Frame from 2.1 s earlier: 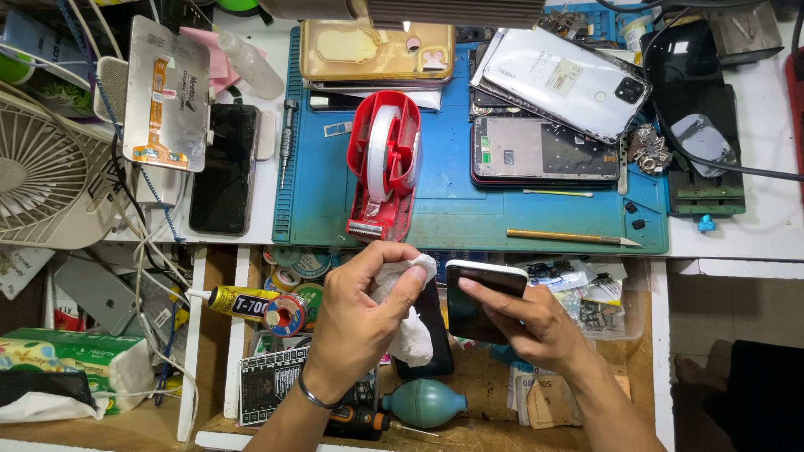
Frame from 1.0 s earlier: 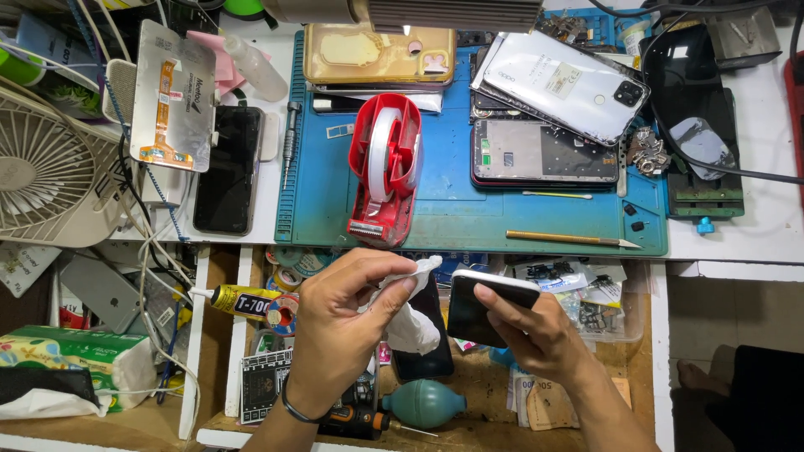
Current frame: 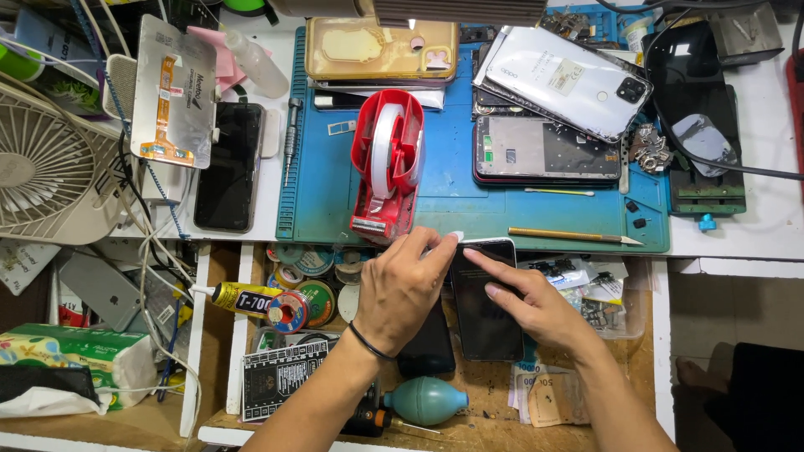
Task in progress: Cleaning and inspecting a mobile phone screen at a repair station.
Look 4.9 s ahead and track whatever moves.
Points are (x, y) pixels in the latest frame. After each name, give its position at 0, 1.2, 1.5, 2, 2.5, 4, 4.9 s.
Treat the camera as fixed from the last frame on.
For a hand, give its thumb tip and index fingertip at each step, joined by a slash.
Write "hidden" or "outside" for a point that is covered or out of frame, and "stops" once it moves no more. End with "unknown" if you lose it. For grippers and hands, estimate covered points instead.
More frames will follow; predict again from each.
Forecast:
crumpled white tissue: (455, 236) (452, 235) (455, 237) (456, 236) (421, 248) (434, 236) (446, 226)
left hand: (448, 249)/(451, 246) (443, 251)/(454, 253) (447, 251)/(458, 256) (446, 250)/(454, 256) (411, 265)/(424, 265) (420, 251)/(436, 239) (437, 239)/(449, 236)

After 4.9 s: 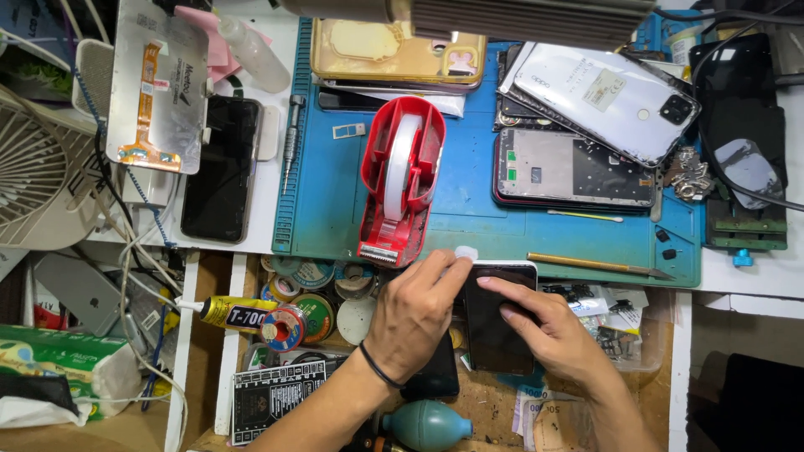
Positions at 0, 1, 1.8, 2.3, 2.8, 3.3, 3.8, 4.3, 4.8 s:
black-screen phone with white and mint edge: (501, 318) (499, 319) (500, 323) (496, 323) (498, 322) (502, 327) (500, 329) (503, 327) (506, 348)
crumpled white tissue: (465, 254) (491, 292) (481, 313) (484, 318) (542, 365) (598, 312) (620, 320) (610, 327) (697, 361)
left hand: (454, 267)/(468, 266) (466, 271)/(479, 272) (440, 286)/(455, 272) (440, 282)/(457, 271) (462, 282)/(477, 275) (508, 281)/(498, 276) (514, 273)/(516, 276) (499, 274)/(507, 279) (542, 280)/(559, 278)
right hand: (505, 311)/(482, 282) (502, 312)/(479, 280) (508, 315)/(482, 282) (505, 315)/(475, 282) (504, 314)/(476, 282) (505, 311)/(477, 291) (506, 311)/(481, 299) (505, 312)/(478, 295) (508, 313)/(485, 304)

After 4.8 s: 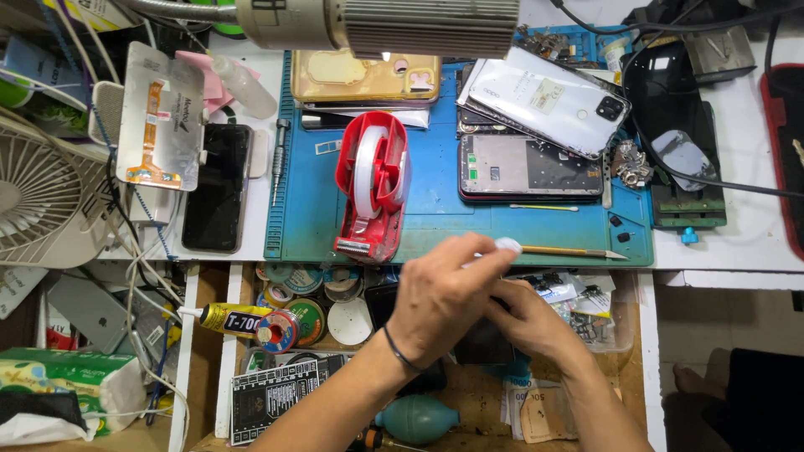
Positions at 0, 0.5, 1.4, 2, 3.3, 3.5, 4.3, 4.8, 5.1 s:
black-screen phone with white and mint edge: (482, 336) (481, 316) (494, 310) (520, 340) (476, 366) (483, 360) (510, 387) (524, 396) (530, 408)
crumpled white tissue: (506, 246) (419, 289) outside (185, 407) outside stops
left hand: (496, 261)/(510, 259) (528, 289)/(530, 295) (293, 390)/(289, 368) (331, 371)/(341, 377) (335, 396)/(303, 364) (315, 350)/(295, 338) (321, 301)/(319, 276) (323, 295)/(318, 259) (323, 293)/(319, 257)
right hand: (482, 304)/(461, 297) (480, 307)/(455, 294) (503, 294)/(492, 257) (537, 330)/(536, 281) (489, 345)/(479, 296) (496, 339)/(486, 290) (525, 355)/(519, 302) (535, 358)/(527, 300) (537, 364)/(530, 311)

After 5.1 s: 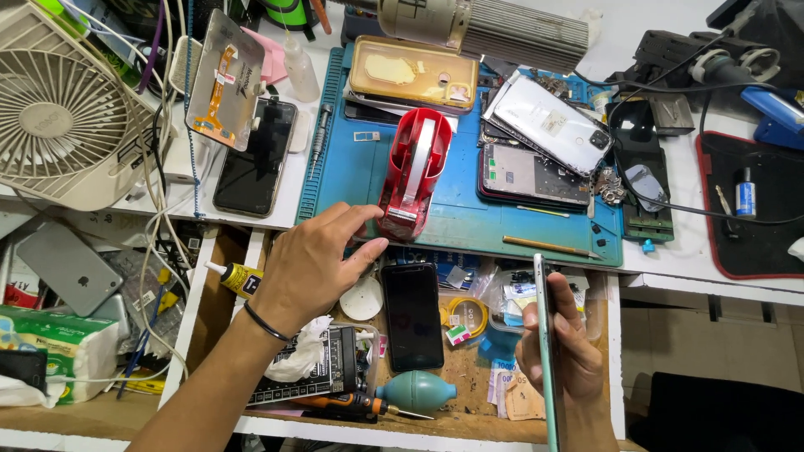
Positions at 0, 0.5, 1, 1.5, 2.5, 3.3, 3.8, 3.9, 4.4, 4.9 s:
black-screen phone with white and mint edge: (546, 355) (572, 360) (530, 352) (495, 351) (493, 347) (486, 348) (481, 358) (482, 359) (480, 360) (478, 369)
small strip of clear tape: hidden hidden hidden (410, 205) (406, 217) (415, 210) (472, 298) (471, 298) (467, 298) (459, 298)
left hand: (384, 244)/(380, 215) (386, 245)/(382, 215) (392, 224)/(384, 203) (410, 198)/(413, 207) (401, 228)/(399, 224) (413, 235)/(410, 206) (455, 297)/(436, 228) (456, 300)/(436, 230) (458, 308)/(433, 245) (447, 313)/(430, 251)
right hand: (553, 320)/(550, 277) (571, 325)/(570, 284) (549, 325)/(544, 284) (508, 335)/(496, 297) (503, 331)/(490, 295) (497, 332)/(481, 298) (484, 347)/(463, 316) (487, 348)/(465, 317) (484, 351)/(460, 319) (486, 362)/(462, 332)

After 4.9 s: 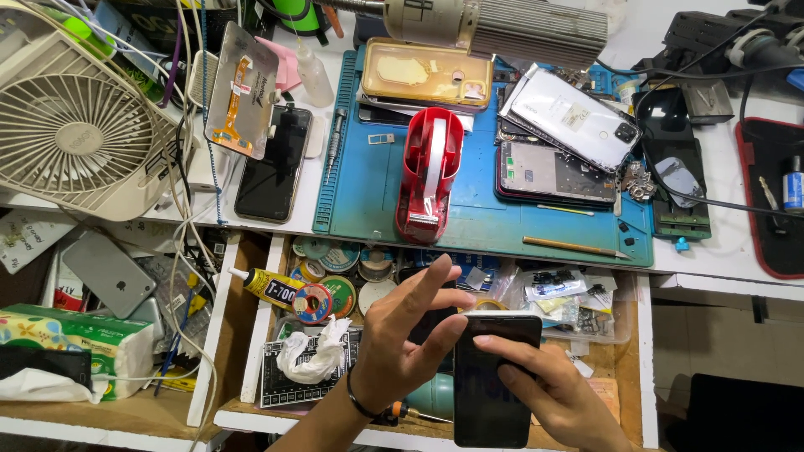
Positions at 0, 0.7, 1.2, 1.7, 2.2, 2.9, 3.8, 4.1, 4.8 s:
small strip of clear tape: (471, 311) (476, 310) (484, 320) (468, 328) (472, 321) (460, 317) (466, 332) stops
left hand: (459, 326)/(440, 263) (470, 305)/(467, 330) (475, 323)/(475, 324) (465, 338)/(453, 291) (476, 330)/(450, 284) (450, 323)/(455, 313) (460, 344)/(464, 331) stops
right hand: (504, 370)/(479, 339) (500, 380)/(472, 353) (506, 373)/(481, 338) (505, 377)/(484, 352) (500, 372)/(480, 350) (498, 374)/(476, 350) (494, 380)/(469, 355) stops

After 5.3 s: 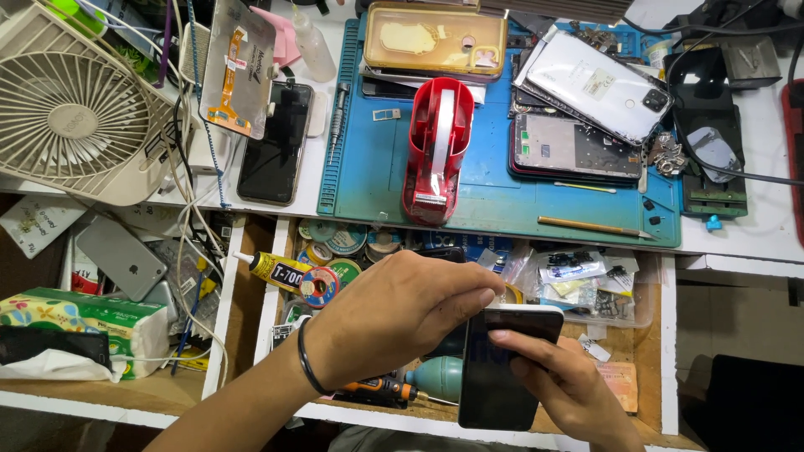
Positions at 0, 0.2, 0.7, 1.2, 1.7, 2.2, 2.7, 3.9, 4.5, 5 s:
black-screen phone with white and mint edge: (507, 368) (514, 366) (505, 370) (504, 364) (504, 365) (503, 365) (503, 365) (504, 370) (505, 380) (505, 392)
small strip of clear tape: (496, 301) (495, 304) (492, 309) (485, 309) (486, 315) (485, 314) (487, 315) (487, 311) (481, 335) (472, 348)
left hand: (487, 293)/(507, 287) (482, 288)/(516, 252) (489, 303)/(484, 312) (479, 313)/(473, 312) (479, 319)/(479, 316) (482, 322)/(477, 312) (483, 324)/(478, 312) (484, 305)/(477, 314) (483, 329)/(472, 340) (473, 338)/(469, 343)
right hand: (517, 364)/(492, 336) (521, 362)/(499, 337) (512, 365)/(486, 340) (510, 357)/(484, 329) (511, 361)/(485, 334) (510, 362)/(485, 336) (509, 363)/(484, 336) (510, 367)/(484, 343) (512, 384)/(482, 368) (507, 385)/(482, 379)

